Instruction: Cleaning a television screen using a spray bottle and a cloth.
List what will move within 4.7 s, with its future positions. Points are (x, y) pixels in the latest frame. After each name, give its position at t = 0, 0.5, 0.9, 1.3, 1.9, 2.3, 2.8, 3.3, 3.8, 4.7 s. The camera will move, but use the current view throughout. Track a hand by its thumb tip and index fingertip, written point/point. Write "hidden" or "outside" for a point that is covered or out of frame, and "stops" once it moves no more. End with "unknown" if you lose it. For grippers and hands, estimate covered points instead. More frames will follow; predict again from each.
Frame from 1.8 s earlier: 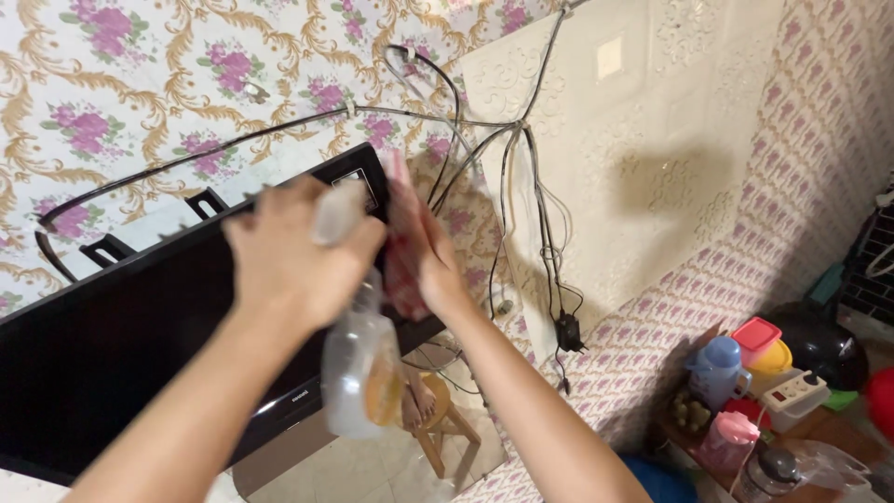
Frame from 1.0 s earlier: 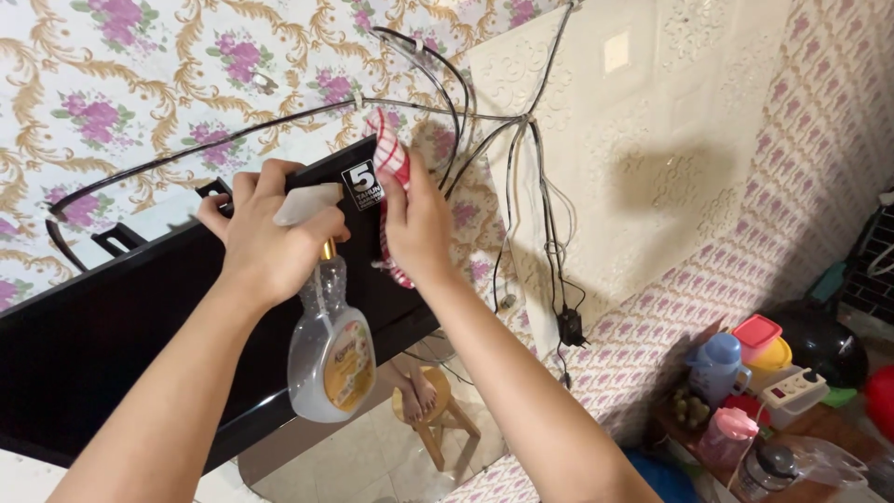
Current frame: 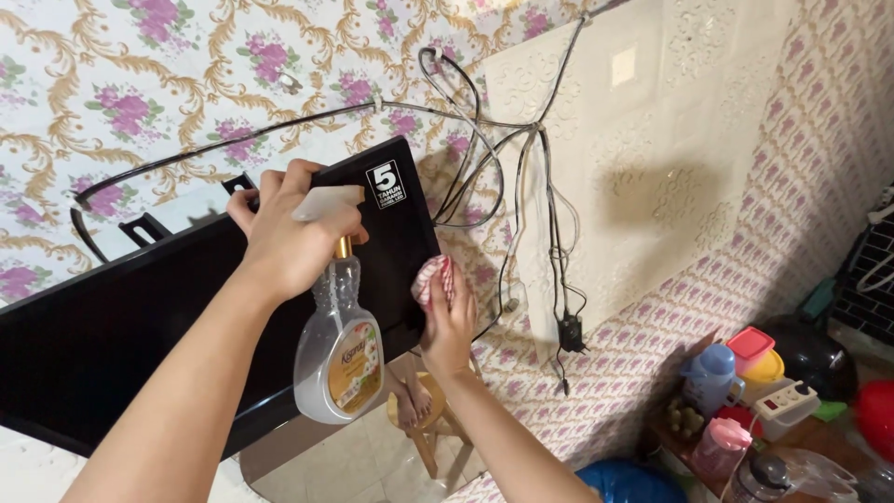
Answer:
clear spray bottle with gold collar: (338, 324) (331, 325) (333, 325) (334, 326) (333, 329) (333, 324) (330, 333) (322, 337) outside outside
red and white checkered cloth: (437, 284) (434, 240) (439, 254) (439, 253) (446, 251) (471, 310) (505, 264) (451, 321) (357, 391) outside
left hand: (356, 231)/(363, 222) (353, 235)/(362, 217) (353, 234)/(366, 221) (355, 235)/(369, 223) (353, 234)/(366, 222) (354, 233)/(366, 222) (349, 231)/(365, 227) (342, 239)/(368, 237) (100, 426)/(190, 284) outside
right hand: (431, 302)/(435, 272) (441, 189)/(429, 193) (442, 206)/(429, 229) (445, 196)/(416, 200) (429, 187)/(415, 194) (456, 270)/(444, 273) (542, 263)/(505, 248) (424, 352)/(432, 311) (336, 425)/(312, 398) outside

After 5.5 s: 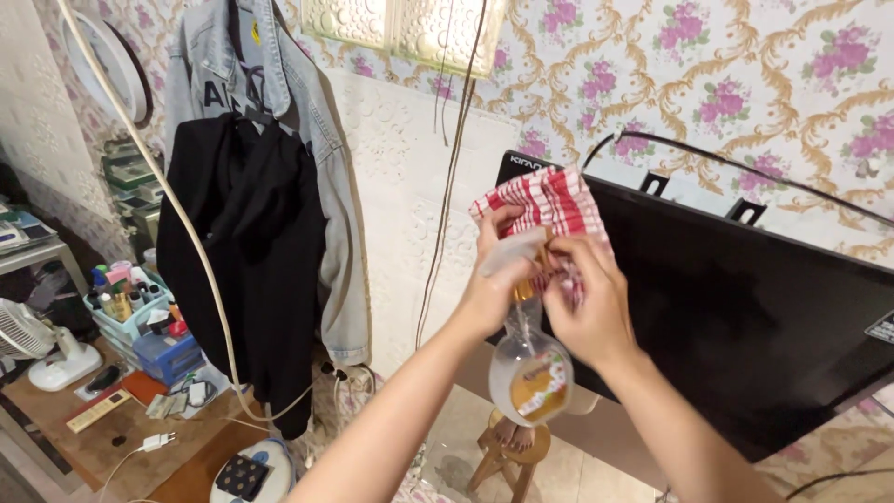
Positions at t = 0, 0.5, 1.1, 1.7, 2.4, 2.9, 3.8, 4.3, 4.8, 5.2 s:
clear spray bottle with gold collar: (527, 342) (605, 300) (665, 227) (658, 235) (668, 245) (662, 242) (655, 238) (663, 245) stops
red and white checkered cloth: (548, 217) (532, 241) (513, 185) (511, 206) (532, 185) (504, 261) (541, 221) (523, 245) (504, 256) (506, 231)
left hand: (526, 260)/(518, 210) (471, 247)/(518, 202) (499, 177)/(484, 167) (501, 177)/(523, 181) (524, 166)/(529, 161) (505, 243)/(504, 243) (566, 244)/(552, 204) (551, 259)/(527, 234) (493, 239)/(507, 256) (509, 216)/(509, 233)
right hand: (553, 277)/(560, 243) (581, 297)/(588, 267) (642, 220)/(629, 203) (645, 232)/(605, 186) (652, 241)/(613, 188) (646, 236)/(610, 185) (636, 232)/(606, 180) (628, 230)/(609, 188) (649, 230)/(618, 206) (647, 234)/(620, 216)

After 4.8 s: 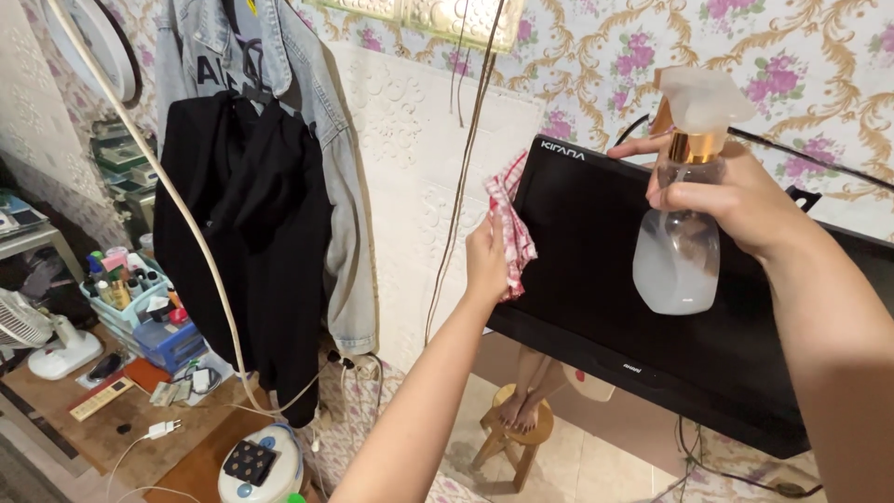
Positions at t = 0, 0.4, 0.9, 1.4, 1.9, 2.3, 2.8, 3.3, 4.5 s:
clear spray bottle with gold collar: (682, 217) (683, 221) (675, 221) (686, 221) (716, 224) outside outside outside outside
red and white checkered cloth: (511, 228) (513, 202) (482, 317) (488, 308) (535, 197) (587, 322) (761, 389) (609, 204) (577, 172)
left hand: (500, 210)/(514, 228) (517, 186)/(516, 204) (472, 288)/(482, 312) (483, 269)/(494, 295) (584, 206)/(529, 170) (630, 361)/(600, 315) (754, 438)/(795, 389) (670, 251)/(639, 181) (615, 235)/(601, 155)
right hand: (670, 199)/(637, 173) (668, 203)/(639, 184) (658, 200)/(629, 174) (667, 201)/(632, 167) (707, 218)/(699, 206) outside outside outside outside

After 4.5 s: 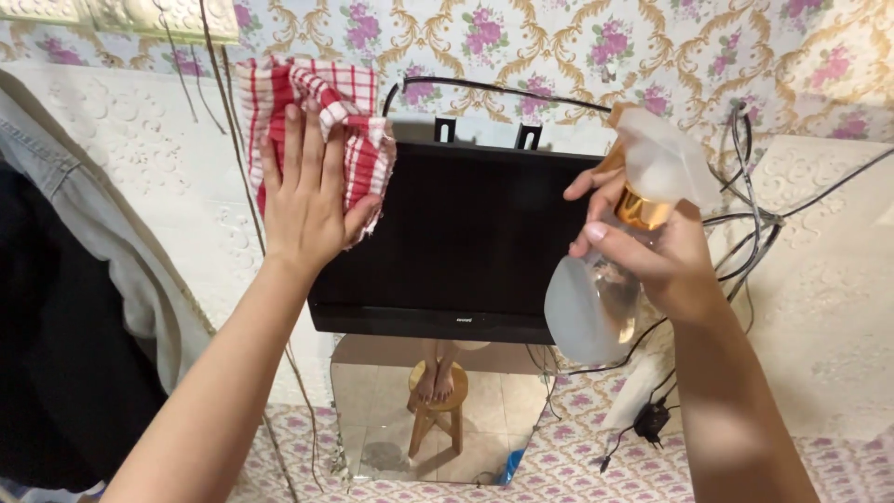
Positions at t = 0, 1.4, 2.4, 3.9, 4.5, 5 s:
clear spray bottle with gold collar: (612, 268) (704, 322) (588, 319) (728, 361) (540, 339) (524, 344)
red and white checkered cloth: (317, 147) (545, 193) (320, 159) (632, 227) (298, 151) (286, 283)
left hand: (380, 195)/(333, 123) (557, 252)/(573, 195) (393, 185)/(335, 134) (623, 271)/(662, 232) (339, 170)/(299, 118) (323, 289)/(268, 278)
right hand: (596, 227)/(599, 213) (706, 267)/(699, 259) (576, 275)/(576, 265) (738, 309)/(739, 260) (528, 297)/(529, 282) (507, 301)/(508, 292)

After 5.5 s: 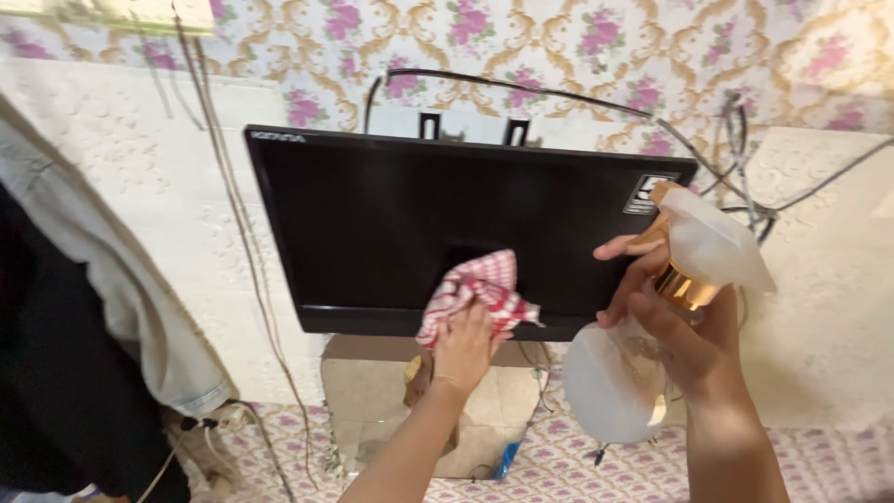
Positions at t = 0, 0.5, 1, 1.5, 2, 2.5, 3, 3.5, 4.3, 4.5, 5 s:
clear spray bottle with gold collar: (643, 340) (642, 338) (556, 281) (316, 259) (294, 255) (280, 254) (273, 255) (264, 257) stops
red and white checkered cloth: (475, 298) (608, 236) (632, 207) (601, 187) (479, 156) (615, 210) (423, 292) (458, 297) (470, 165) (401, 203) (557, 243)
left hand: (508, 336)/(486, 310) (599, 272)/(628, 224) (580, 254)/(594, 190) (332, 157)/(358, 125) (316, 173)/(325, 121) (298, 160)/(321, 128) (287, 155)/(319, 145) (283, 160)/(311, 135) (286, 168)/(322, 145) (282, 164)/(328, 147) (282, 165)/(320, 153)
right hand: (631, 295)/(630, 267) (614, 317)/(638, 253) (545, 278)/(575, 226) (503, 189)/(578, 132) (409, 183)/(430, 111) (535, 218)/(609, 182) (389, 331)/(395, 286) (440, 330)/(428, 297) (407, 186)/(451, 131) (365, 245)/(369, 187) (506, 263)/(531, 226)

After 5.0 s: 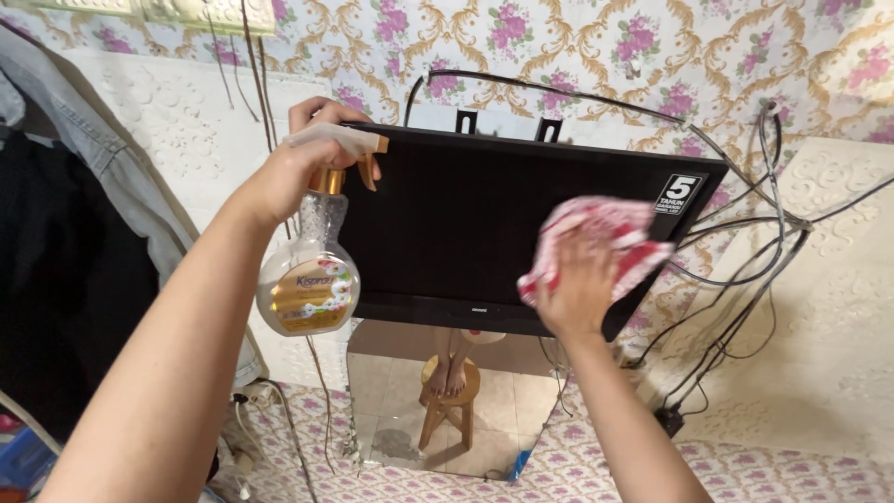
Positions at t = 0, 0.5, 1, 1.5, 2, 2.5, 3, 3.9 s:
clear spray bottle with gold collar: (314, 249) (319, 250) (313, 247) (305, 252) (299, 249) (295, 247) (245, 256) (319, 246)
red and white checkered cloth: (594, 251) (514, 175) (454, 262) (469, 170) (393, 246) (535, 175) (366, 152) (627, 181)
left hand: (337, 157)/(372, 148) (341, 157)/(374, 147) (335, 154)/(359, 124) (325, 158)/(359, 137) (321, 155)/(355, 130) (320, 151)/(356, 125) (227, 155)/(274, 91) (354, 154)/(383, 142)
right hand: (541, 269)/(568, 233) (452, 185)/(507, 143) (436, 294)/(433, 249) (400, 187)/(449, 141) (362, 278)/(357, 232) (470, 187)/(511, 140) (329, 146)/(332, 124) (582, 202)/(594, 175)

